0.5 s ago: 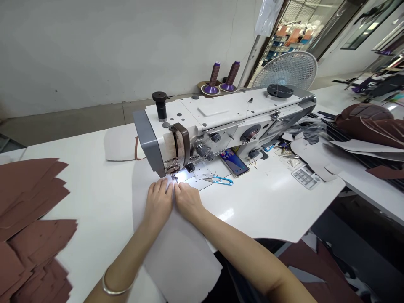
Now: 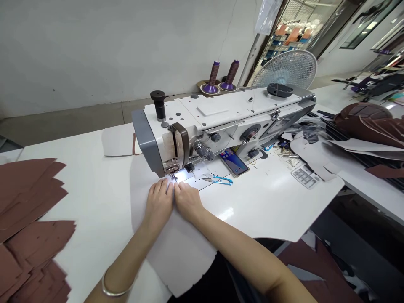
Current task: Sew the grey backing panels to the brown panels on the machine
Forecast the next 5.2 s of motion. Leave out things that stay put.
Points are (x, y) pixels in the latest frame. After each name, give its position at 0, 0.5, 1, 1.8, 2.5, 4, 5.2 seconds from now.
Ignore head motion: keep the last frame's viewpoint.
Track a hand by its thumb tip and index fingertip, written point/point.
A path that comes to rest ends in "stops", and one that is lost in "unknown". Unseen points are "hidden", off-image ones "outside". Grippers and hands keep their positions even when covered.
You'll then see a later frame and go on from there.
grey-backed brown panel: (173, 226) (167, 215) (160, 201) (151, 191) (148, 182) (141, 167) (139, 160)
left hand: (169, 192)/(173, 185) (168, 192)/(172, 185) (166, 191)/(171, 183) (170, 193)/(178, 186) (169, 189)/(175, 182) (170, 189)/(175, 183) (162, 186)/(170, 178)

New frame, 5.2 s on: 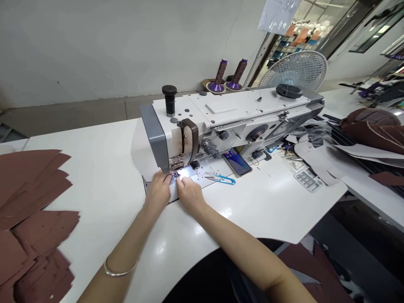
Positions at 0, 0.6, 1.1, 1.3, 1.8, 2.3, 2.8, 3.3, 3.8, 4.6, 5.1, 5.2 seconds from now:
grey-backed brown panel: (144, 155) (142, 151) (140, 152) (142, 152) (142, 150) (142, 148) stops
grey-backed brown panel: hidden hidden hidden hidden hidden hidden outside outside (133, 211) (118, 203) (117, 200) (121, 200)
left hand: (165, 183)/(172, 174) (165, 183)/(173, 176) (160, 183)/(164, 176) (153, 180)/(155, 169) unknown
right hand: (182, 186)/(178, 184) (180, 186)/(178, 186) (180, 185)/(178, 185) (181, 186)/(178, 186) (180, 186)/(178, 186) (179, 188)/(178, 191) (177, 195)/(173, 196) (175, 197)/(171, 197) (169, 207)/(170, 210) (186, 194)/(183, 193) (179, 189)/(180, 189) (182, 189)/(180, 190)

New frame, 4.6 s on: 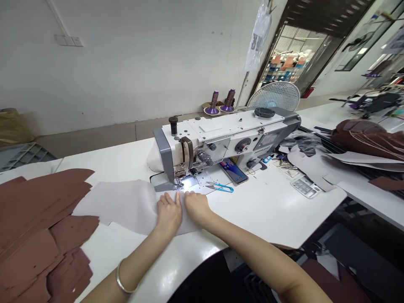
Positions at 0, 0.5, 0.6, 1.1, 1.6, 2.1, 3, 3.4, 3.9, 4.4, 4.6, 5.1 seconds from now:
left hand: (172, 205)/(177, 192) (175, 197)/(180, 189) (176, 196)/(179, 190) (174, 199)/(183, 189) (177, 197)/(182, 190) (176, 197)/(181, 189) (177, 195)/(183, 187) stops

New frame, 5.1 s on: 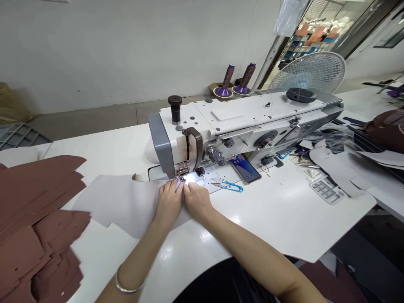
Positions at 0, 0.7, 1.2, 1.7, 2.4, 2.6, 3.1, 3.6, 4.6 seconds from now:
grey-backed brown panel: (131, 204) (130, 202) (129, 200) (127, 190) (127, 169) (129, 165) (129, 161) (129, 156) (114, 183)
left hand: (179, 191)/(183, 185) (179, 193)/(182, 184) (179, 194)/(181, 184) (178, 193)/(181, 185) (179, 193)/(182, 185) (177, 192)/(180, 186) (177, 194)/(182, 187) (174, 190)/(181, 184) (171, 192)/(177, 192)

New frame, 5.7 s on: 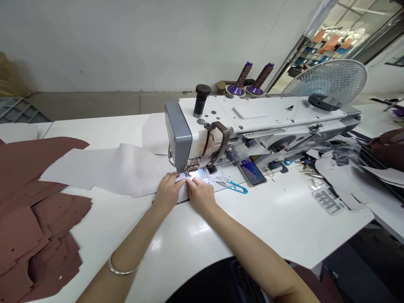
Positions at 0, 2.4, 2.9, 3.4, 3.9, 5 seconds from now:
grey-backed brown panel: (117, 170) (192, 233) (187, 235) (187, 233) (184, 234) (183, 222)
left hand: (178, 183)/(186, 179) (188, 211)/(186, 209) (181, 188)/(190, 181) (179, 186)/(189, 179) (180, 186)/(188, 179) outside

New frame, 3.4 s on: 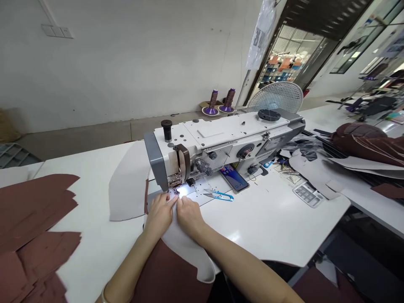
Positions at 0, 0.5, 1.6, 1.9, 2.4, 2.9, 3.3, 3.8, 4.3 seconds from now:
grey-backed brown panel: (180, 252) (177, 254) (170, 238) (175, 265) (175, 263) (176, 263) (176, 256) (176, 246) (171, 237)
left hand: (169, 204)/(178, 196) (169, 204)/(176, 197) outside (172, 205)/(178, 202) (170, 205)/(177, 198) stops

